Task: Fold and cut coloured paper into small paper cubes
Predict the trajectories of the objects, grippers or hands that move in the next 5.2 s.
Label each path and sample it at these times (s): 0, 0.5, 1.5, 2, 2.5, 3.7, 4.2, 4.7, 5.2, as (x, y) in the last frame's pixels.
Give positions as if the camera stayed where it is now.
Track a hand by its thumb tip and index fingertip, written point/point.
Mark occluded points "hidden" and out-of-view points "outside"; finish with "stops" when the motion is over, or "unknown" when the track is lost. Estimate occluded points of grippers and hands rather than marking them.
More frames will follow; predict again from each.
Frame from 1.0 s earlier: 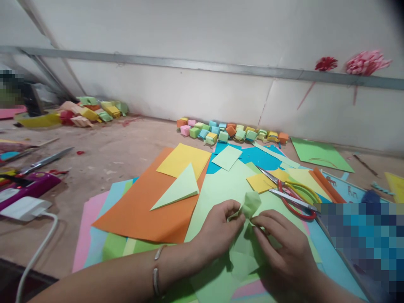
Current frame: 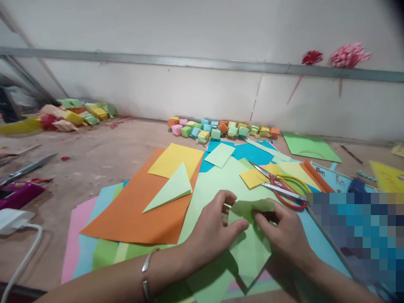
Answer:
light green origami paper box: (250, 240) (250, 239) (258, 254) (257, 254) (247, 254) (243, 247) (244, 264) (237, 262) (254, 210)
left hand: (245, 222)/(238, 206) (244, 224)/(245, 218) (257, 216)/(270, 219) (256, 217)/(261, 228) (247, 228)/(252, 223) (249, 224)/(249, 208) (249, 214)/(263, 234) (247, 209)/(265, 246) (247, 209)/(259, 222)
right hand: (256, 213)/(253, 218) (257, 215)/(255, 220) (255, 220)/(245, 218) (257, 217)/(269, 226) (256, 225)/(260, 233) (254, 223)/(258, 239) (254, 224)/(258, 241) (258, 231)/(272, 245) (250, 217)/(254, 217)

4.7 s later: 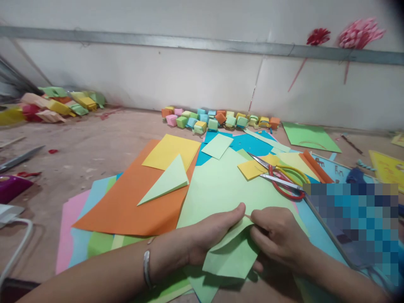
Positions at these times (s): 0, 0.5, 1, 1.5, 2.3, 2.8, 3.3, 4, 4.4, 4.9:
light green origami paper box: (234, 252) (252, 201) (234, 200) (237, 198) (240, 205) (250, 202) (252, 201) (253, 211) (253, 219) (252, 214)
left hand: (244, 200)/(262, 236) (244, 200)/(256, 213) (248, 222)/(241, 194) (232, 209)/(235, 201) (233, 213)/(246, 206) (245, 214)/(237, 199) (240, 212)/(245, 209) (249, 204)/(248, 199) (249, 207)/(240, 208) (247, 202)/(239, 206)
right hand: (255, 221)/(269, 235) (247, 207)/(252, 207) (249, 209)/(250, 208) (253, 208)/(252, 214) (251, 209)/(247, 209) (255, 203)/(253, 205) (254, 201)/(253, 203) (253, 204)/(248, 203) (254, 208)/(246, 209) (257, 203)/(261, 211)

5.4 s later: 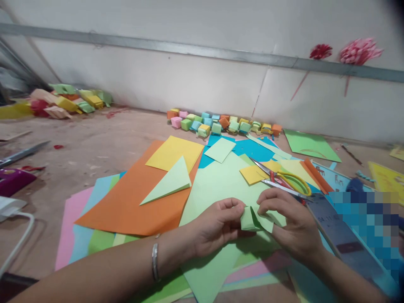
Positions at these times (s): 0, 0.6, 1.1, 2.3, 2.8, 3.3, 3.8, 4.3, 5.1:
light green origami paper box: (254, 220) (250, 222) (255, 228) (254, 231) (254, 229) (252, 228) (247, 165) (237, 156) hidden
left hand: (249, 205)/(241, 211) (251, 208)/(243, 211) (258, 220)/(249, 220) (262, 238)/(256, 219) (262, 238)/(256, 216) (258, 240)/(256, 219) (257, 258)/(257, 228) (254, 255)/(257, 231) (255, 249)/(263, 238)
right hand: (267, 214)/(262, 217) (259, 213)/(258, 218) (263, 214)/(255, 222) (263, 224)/(256, 232) (265, 221)/(251, 219) (261, 222)/(255, 227) (246, 166)/(247, 168) (238, 153)/(240, 151) (189, 143)/(191, 139)

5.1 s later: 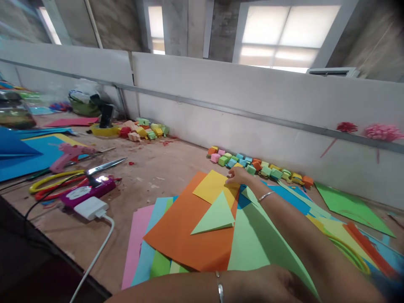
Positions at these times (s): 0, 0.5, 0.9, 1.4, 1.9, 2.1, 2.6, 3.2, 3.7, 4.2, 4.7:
yellow square paper sheet: (216, 187) (217, 182) (271, 185) (276, 227) (282, 241) (279, 247) (285, 250) (290, 255) (299, 274) (303, 276) (305, 264)
left hand: outside outside (292, 238)/(282, 241) unknown
right hand: (226, 178)/(227, 175) (230, 171)/(231, 167) (284, 187)/(283, 191) (296, 239)/(289, 225) (298, 245)/(288, 243) (296, 255)/(287, 259) (299, 246)/(298, 254) (296, 247)/(300, 252) (300, 247)/(297, 251) (306, 246)/(304, 255) (312, 237)/(308, 244)

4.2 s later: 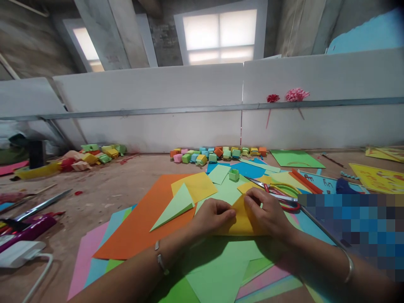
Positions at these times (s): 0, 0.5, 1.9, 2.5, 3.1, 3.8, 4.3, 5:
yellow square paper sheet: (242, 217) (245, 209) (242, 227) (242, 227) (241, 227) (243, 224) (240, 227) (248, 230)
left hand: (237, 214)/(227, 223) (232, 207)/(225, 217) (220, 239)/(223, 238) (220, 238)/(224, 239) (220, 238)/(225, 239) (214, 256)/(255, 241) (191, 274)/(200, 275) (246, 232)/(251, 224)
right hand: (247, 195)/(248, 204) (253, 188)/(254, 195) (245, 203)/(250, 209) (244, 203)/(249, 208) (244, 204)/(247, 206) (244, 203)/(247, 206) (244, 204)/(247, 206) (246, 201)/(246, 205)

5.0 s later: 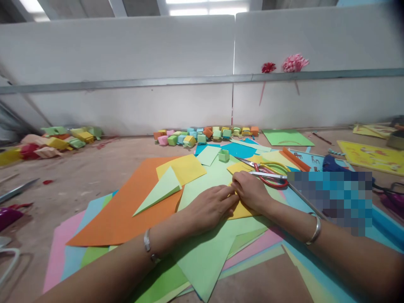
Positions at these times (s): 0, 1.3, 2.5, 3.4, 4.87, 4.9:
yellow square paper sheet: (237, 207) (243, 205) (236, 204) (229, 180) (240, 159) (239, 160)
left hand: (234, 209)/(239, 202) (233, 208)/(240, 195) (232, 207)/(237, 190) (210, 168)/(217, 182) (185, 153)/(213, 159) (183, 153)/(214, 160)
right hand: (235, 180)/(235, 185) (269, 248)/(247, 206) (239, 195)/(244, 190) (245, 172)/(247, 180) (243, 176)/(241, 180) (242, 177)/(241, 181)

